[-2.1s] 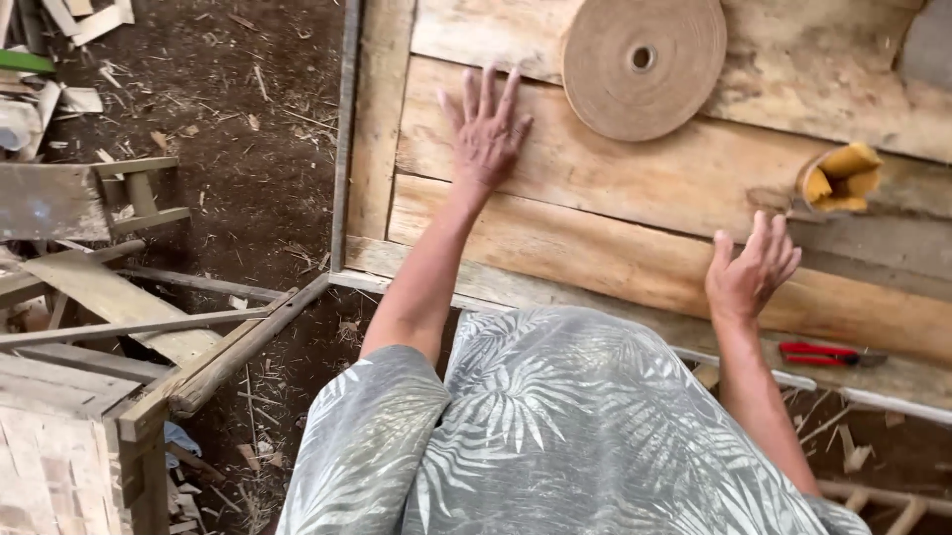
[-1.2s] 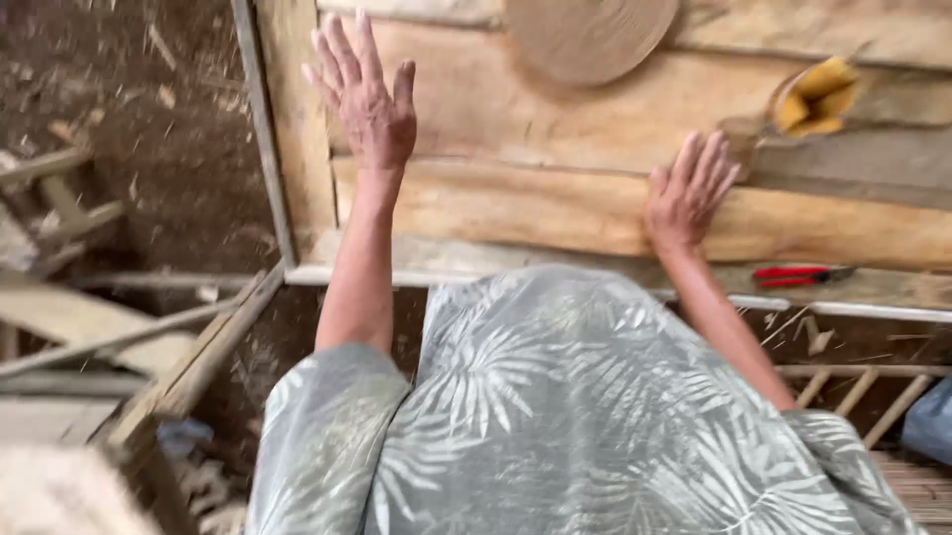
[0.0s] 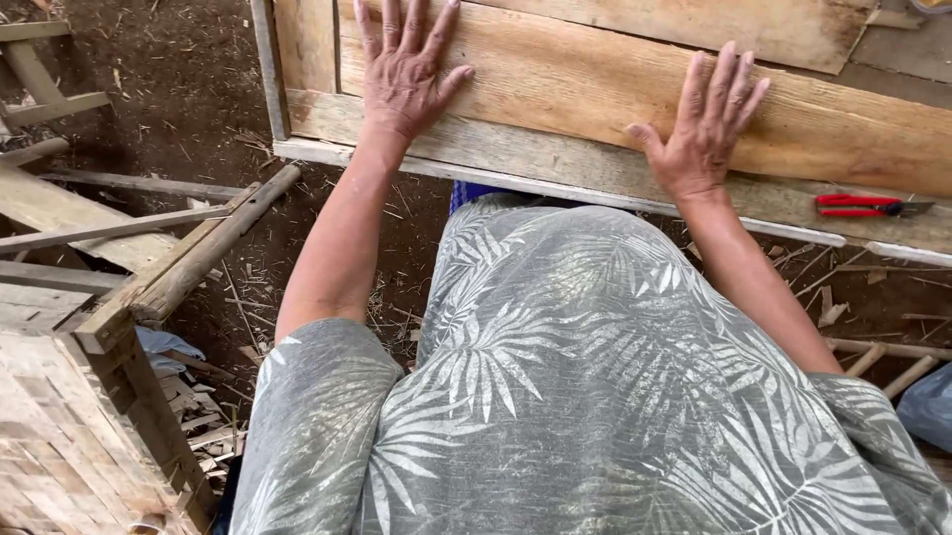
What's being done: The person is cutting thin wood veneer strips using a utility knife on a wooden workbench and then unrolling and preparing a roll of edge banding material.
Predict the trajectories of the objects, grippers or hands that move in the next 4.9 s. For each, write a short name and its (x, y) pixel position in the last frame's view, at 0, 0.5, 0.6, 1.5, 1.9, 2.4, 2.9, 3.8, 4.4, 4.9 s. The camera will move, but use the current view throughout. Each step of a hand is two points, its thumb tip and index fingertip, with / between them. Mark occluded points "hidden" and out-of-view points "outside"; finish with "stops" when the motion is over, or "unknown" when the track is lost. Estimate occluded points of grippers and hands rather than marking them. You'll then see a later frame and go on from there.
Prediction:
cup with yellow sponge: (931, 4) (931, 4) (931, 4) (931, 4) (931, 4) (931, 4) outside outside stops
left hand: (476, 68)/outside (472, 70)/outside (473, 70)/outside (480, 66)/outside (488, 53)/outside (671, 101)/(680, 63) (599, 6)/outside outside outside unknown
right hand: (628, 129)/(702, 56) (620, 127)/(692, 50) (620, 125)/(688, 50) (631, 122)/(718, 48) (763, 132)/(837, 92) outside outside outside outside outside

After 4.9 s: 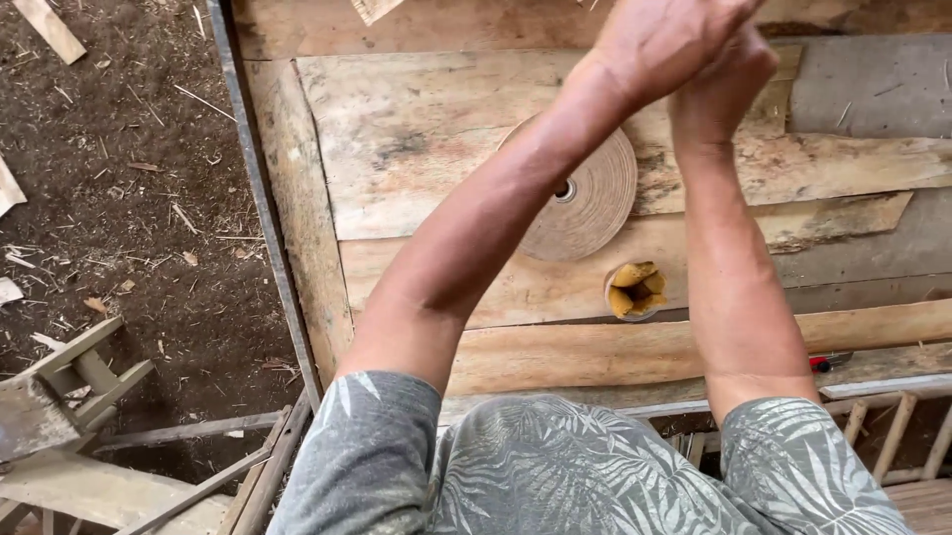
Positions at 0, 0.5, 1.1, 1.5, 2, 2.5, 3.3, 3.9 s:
perforated strip of brown tape: hidden (723, 179) (790, 225) (826, 263) (736, 362) outside (375, 397) (318, 353)
right hand: outside/(696, 37) (768, 189)/(759, 191) (837, 246)/(848, 231) (924, 291)/(943, 277) (936, 470)/outside outside outside (420, 213)/(416, 215)

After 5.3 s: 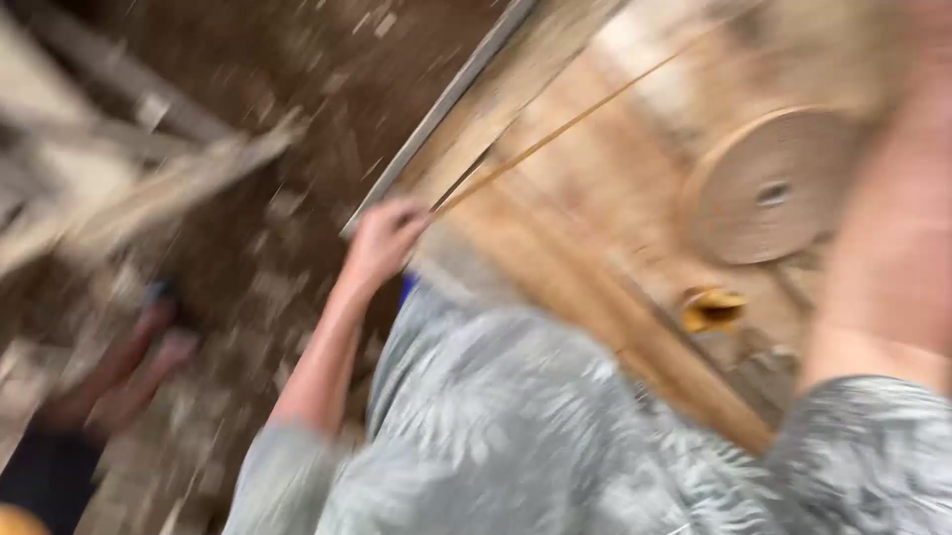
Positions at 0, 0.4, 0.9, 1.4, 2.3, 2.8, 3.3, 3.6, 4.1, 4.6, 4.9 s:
perforated strip of brown tape: (558, 134) (602, 89) (577, 109) (534, 139) (531, 144) (539, 271) (525, 378) (613, 381) (619, 326) (570, 296) (437, 218)
left hand: (426, 222)/(430, 214) (415, 232)/(419, 224) (356, 222)/(359, 209) (741, 170)/(758, 138) (785, 201)/(812, 167) (601, 329)/(629, 266) (630, 441)/(661, 378) (558, 396)/(570, 360) (514, 317)/(509, 308) (659, 290)/(688, 261) (700, 295)/(736, 284)
right hand: outside outside outside (763, 146)/(769, 154) (943, 161)/outside (598, 350)/(612, 329) (638, 440)/(641, 436) (688, 399)/(687, 395) (749, 356)/(759, 347) (708, 299)/(713, 296) (704, 300)/(704, 297)

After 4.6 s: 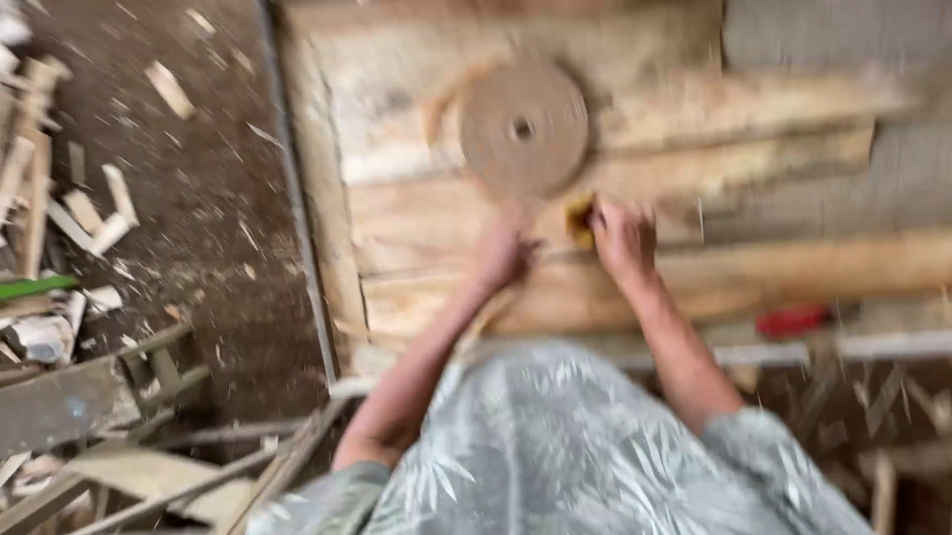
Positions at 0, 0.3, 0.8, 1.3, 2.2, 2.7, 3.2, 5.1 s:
perforated strip of brown tape: (498, 305) (377, 337) (372, 332) (506, 311) (403, 333) (396, 327) (518, 302) hidden
left hand: (539, 245)/(533, 212) (592, 219)/(601, 190) (582, 216)/(593, 186) (573, 225)/(579, 191) (568, 253)/(571, 189) (570, 247)/(581, 181) (585, 223)/(581, 169) (559, 217)/(570, 195)
right hand: (591, 216)/(595, 212) (593, 220)/(593, 218) (587, 222)/(587, 211) (576, 234)/(577, 227) (597, 232)/(590, 223) (590, 228)/(590, 223) (596, 220)/(599, 213) unknown

